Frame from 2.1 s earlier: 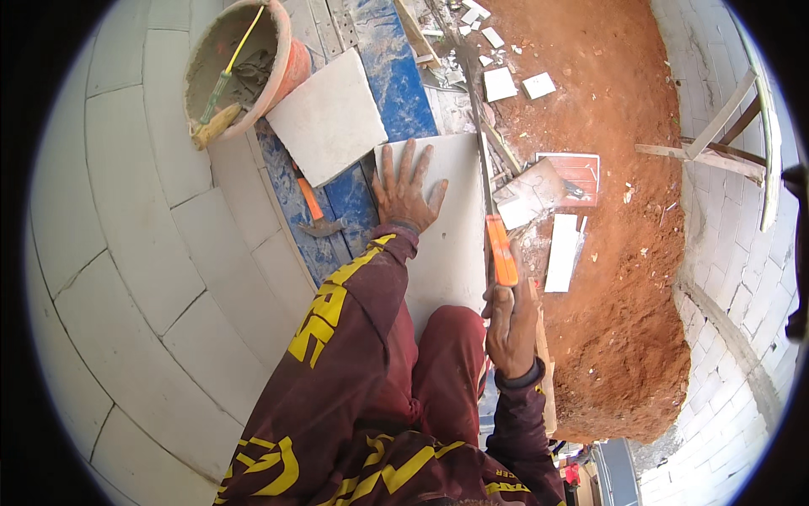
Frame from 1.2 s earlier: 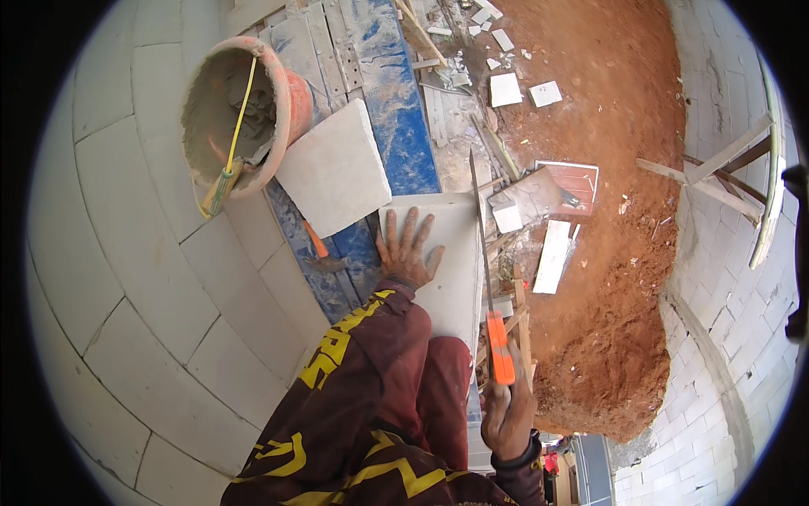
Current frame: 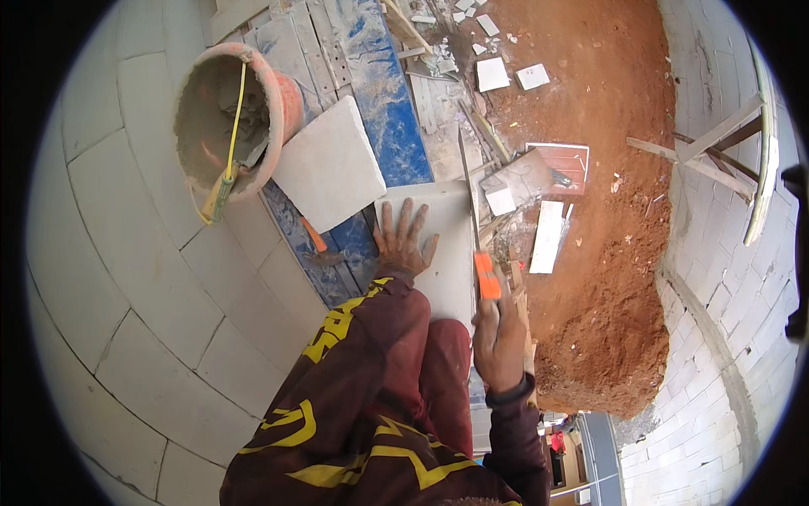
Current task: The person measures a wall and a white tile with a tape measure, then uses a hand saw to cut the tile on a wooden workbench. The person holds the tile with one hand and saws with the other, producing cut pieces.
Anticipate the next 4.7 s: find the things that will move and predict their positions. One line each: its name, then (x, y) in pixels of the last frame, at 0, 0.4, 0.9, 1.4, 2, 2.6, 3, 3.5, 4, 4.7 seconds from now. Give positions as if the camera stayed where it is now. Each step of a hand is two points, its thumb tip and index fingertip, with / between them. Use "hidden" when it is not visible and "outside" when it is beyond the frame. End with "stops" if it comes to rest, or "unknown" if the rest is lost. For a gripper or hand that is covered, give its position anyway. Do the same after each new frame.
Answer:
hand saw with orange handle: (479, 247) (478, 225) (479, 229) (479, 236) (481, 287) (485, 342) (486, 343) (486, 363) (484, 352) (479, 261)
right hand: (486, 319)/(495, 289) (492, 294)/(497, 265) (492, 302)/(500, 269) (490, 303)/(497, 274) (488, 359)/(497, 329) (499, 400)/(507, 361) (492, 402)/(499, 369) (487, 412)/(493, 379) (491, 403)/(498, 367) (484, 332)/(481, 318)

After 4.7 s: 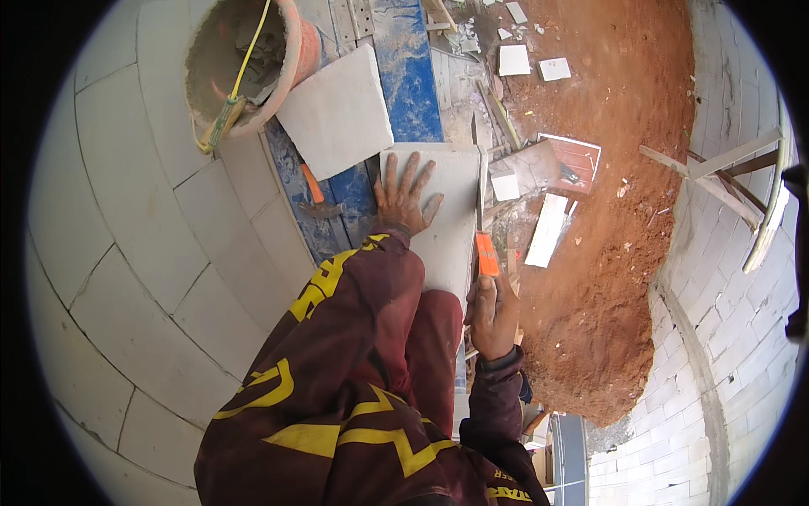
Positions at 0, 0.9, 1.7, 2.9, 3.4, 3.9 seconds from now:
hand saw with orange handle: (482, 228) (475, 268) (482, 239) (468, 345) (469, 338) (477, 298)
right hand: (478, 303)/(476, 289) (467, 334)/(486, 304) (478, 310)/(491, 284) (467, 387)/(481, 359) (467, 375)/(480, 346) (472, 344)/(481, 318)

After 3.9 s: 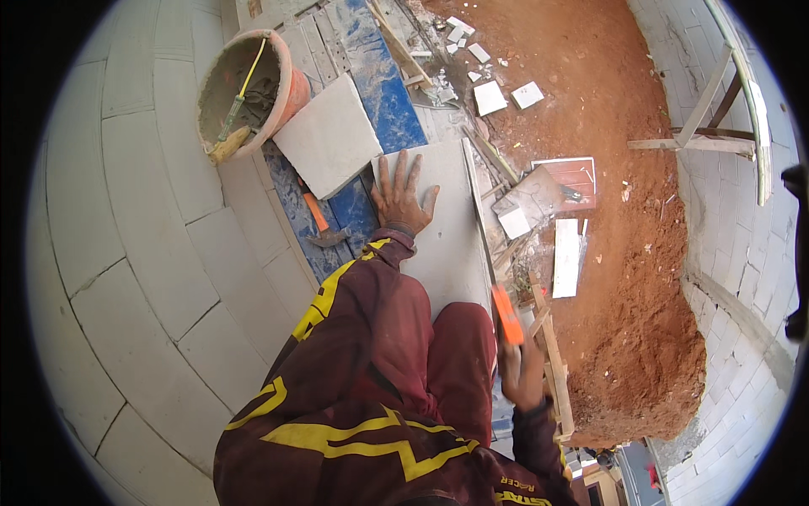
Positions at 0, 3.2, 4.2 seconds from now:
hand saw with orange handle: (496, 281) (489, 351) (472, 373)
right hand: (501, 327)/(505, 298) (592, 386)/(594, 332) (507, 377)/(507, 343)

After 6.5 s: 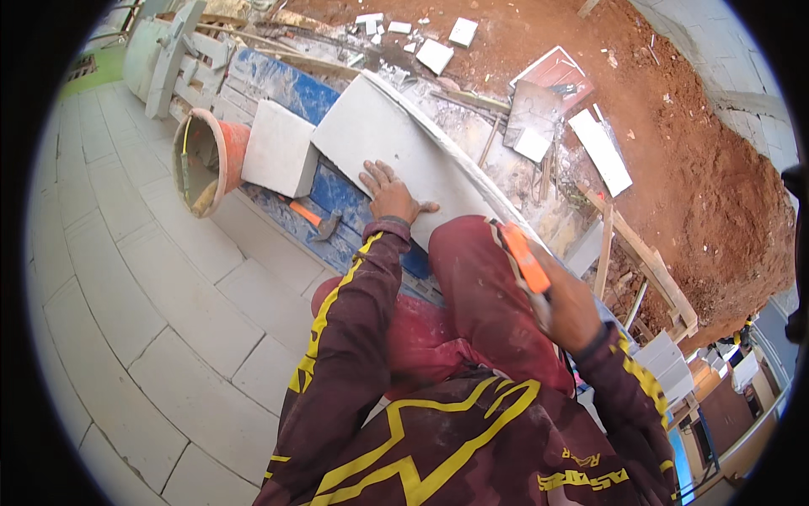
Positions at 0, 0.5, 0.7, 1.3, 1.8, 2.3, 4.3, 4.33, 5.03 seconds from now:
hand saw with orange handle: (503, 226) (512, 242) (450, 162) (435, 147) (445, 159) (459, 171) (479, 221) (490, 240) (485, 204)
right hand: (521, 292)/(533, 245) (537, 295)/(548, 246) (481, 210)/(489, 173) (452, 183)/(460, 157) (463, 193)/(474, 168) (477, 207)/(487, 179) (525, 251)/(505, 210) (538, 270)/(516, 226) (533, 249)/(520, 218)

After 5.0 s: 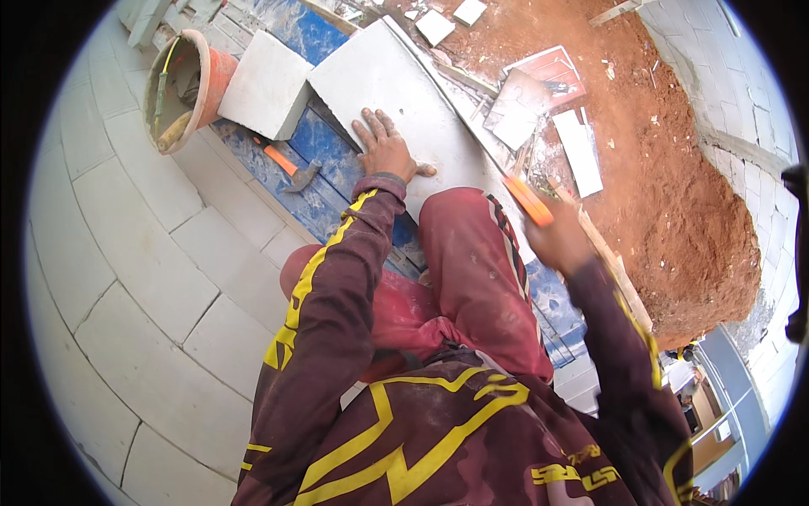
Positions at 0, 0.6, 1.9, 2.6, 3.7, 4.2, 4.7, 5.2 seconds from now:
hand saw with orange handle: (504, 177) (480, 151) (549, 259) (496, 169) (525, 223) (533, 237) (538, 248) (545, 263)
right hand: (534, 232)/(525, 199) (501, 206)/(500, 188) (560, 295)/(556, 251) (521, 229)/(517, 216) (544, 280)/(539, 248) (547, 288)/(541, 257) (550, 299)/(547, 266) (554, 307)/(552, 270)

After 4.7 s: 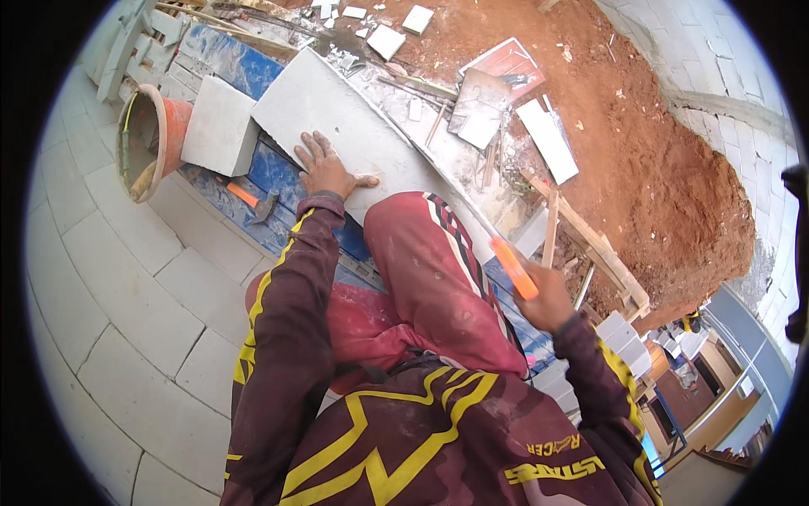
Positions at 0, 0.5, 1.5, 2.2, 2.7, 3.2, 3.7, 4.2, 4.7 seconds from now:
hand saw with orange handle: (493, 238) (503, 252) (504, 212) (527, 180) (496, 190) (484, 227) (501, 257) (512, 266) (510, 263)
left hand: (377, 185)/(312, 134) (377, 180)/(312, 130) (370, 174)/(313, 122) (393, 173)/(335, 144) (393, 171)/(328, 149) (439, 201)/(374, 180) (442, 214)/(366, 185) stops
right hand: (515, 289)/(506, 255) (520, 296)/(511, 258) (518, 262)/(522, 238) (555, 256)/(562, 229) (529, 254)/(533, 226) (506, 269)/(508, 244) (519, 303)/(521, 274) stops

